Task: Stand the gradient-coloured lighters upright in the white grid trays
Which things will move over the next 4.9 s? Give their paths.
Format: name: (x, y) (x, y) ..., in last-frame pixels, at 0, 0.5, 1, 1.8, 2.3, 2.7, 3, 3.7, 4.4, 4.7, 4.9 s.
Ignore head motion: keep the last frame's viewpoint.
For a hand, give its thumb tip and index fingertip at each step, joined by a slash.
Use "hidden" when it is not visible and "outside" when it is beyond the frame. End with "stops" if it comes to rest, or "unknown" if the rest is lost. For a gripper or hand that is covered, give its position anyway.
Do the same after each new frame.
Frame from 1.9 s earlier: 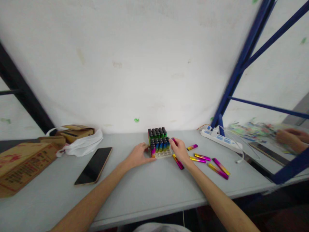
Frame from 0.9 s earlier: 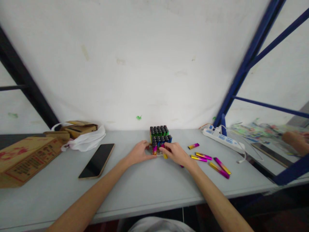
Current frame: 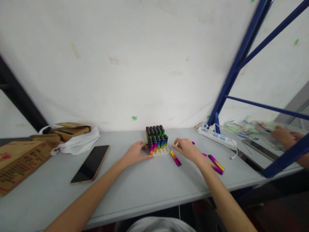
pink-gold gradient lighter: (175, 159) (178, 142) (173, 140) (170, 136) (168, 144) (167, 144) (168, 145) (162, 146) (156, 149) stops
right hand: (171, 146)/(172, 145) (174, 141)/(174, 145) (170, 139)/(169, 140) (165, 133)/(166, 139) (164, 141)/(166, 148) (161, 141)/(165, 148) (164, 143)/(166, 149) (158, 145)/(161, 150) (155, 150)/(157, 150) (155, 152)/(157, 150) (155, 153)/(157, 150)

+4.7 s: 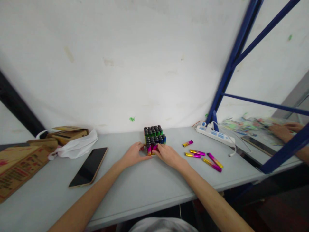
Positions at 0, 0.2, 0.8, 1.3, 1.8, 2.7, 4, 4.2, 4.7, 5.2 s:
pink-gold gradient lighter: (188, 144) (188, 144) (188, 144) (187, 144) (177, 135) (173, 142) (160, 149) (157, 148) stops
right hand: (153, 152)/(156, 151) (154, 153)/(156, 150) (154, 153)/(157, 153) (186, 138)/(191, 137) (173, 129)/(172, 132) (167, 140)/(171, 147) (159, 148)/(161, 151) (157, 149)/(160, 149) (181, 144)/(180, 146) (198, 149)/(198, 149)

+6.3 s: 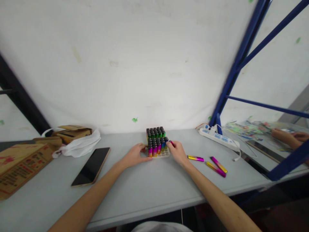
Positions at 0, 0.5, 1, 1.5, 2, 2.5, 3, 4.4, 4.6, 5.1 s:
pink-gold gradient lighter: (172, 144) (171, 145) (170, 144) (162, 150) (159, 150) stops
pink-gold gradient lighter: (196, 159) (196, 159) (196, 159) (196, 159) (196, 159) (196, 158) (179, 139) (171, 144) (171, 144) (169, 147)
right hand: (166, 142)/(171, 149) (165, 143)/(170, 150) (165, 143)/(168, 148) (161, 148)/(163, 152) (163, 150)/(165, 152) (195, 158)/(195, 158) (177, 134)/(176, 139) (166, 142)/(170, 150) (167, 144)/(171, 150) (165, 145)/(168, 148)

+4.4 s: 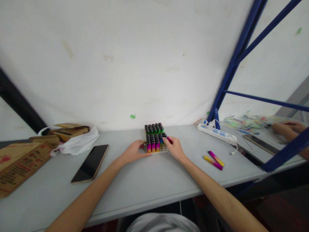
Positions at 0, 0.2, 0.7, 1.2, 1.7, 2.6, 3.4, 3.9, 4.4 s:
pink-gold gradient lighter: (168, 139) (169, 139) (167, 142) (164, 143) stops
pink-gold gradient lighter: (213, 163) (213, 163) (213, 163) (213, 163) (197, 155) (181, 147) (172, 136) (175, 139) (175, 141)
pink-gold gradient lighter: (216, 159) (216, 159) (216, 159) (216, 159) (201, 152) (181, 142) hidden hidden hidden
right hand: (164, 138)/(168, 145) (165, 140)/(169, 146) (163, 140)/(166, 144) (161, 143)/(164, 145) (184, 143)/(185, 144) (182, 148)/(178, 144) (169, 135)/(166, 135) (174, 133)/(172, 140) (168, 138)/(173, 147)

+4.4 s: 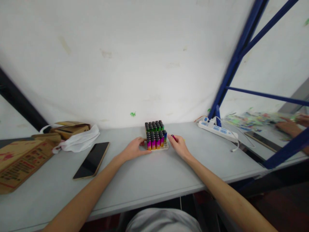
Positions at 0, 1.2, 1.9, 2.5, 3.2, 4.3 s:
pink-gold gradient lighter: (175, 139) (164, 144) (163, 143) stops
pink-gold gradient lighter: hidden (181, 139) (181, 139) (177, 132) stops
right hand: (168, 135)/(173, 145) (164, 143)/(167, 146) (163, 145)/(166, 145) (175, 133)/(175, 132) (173, 131)/(172, 137) (172, 131)/(171, 135)

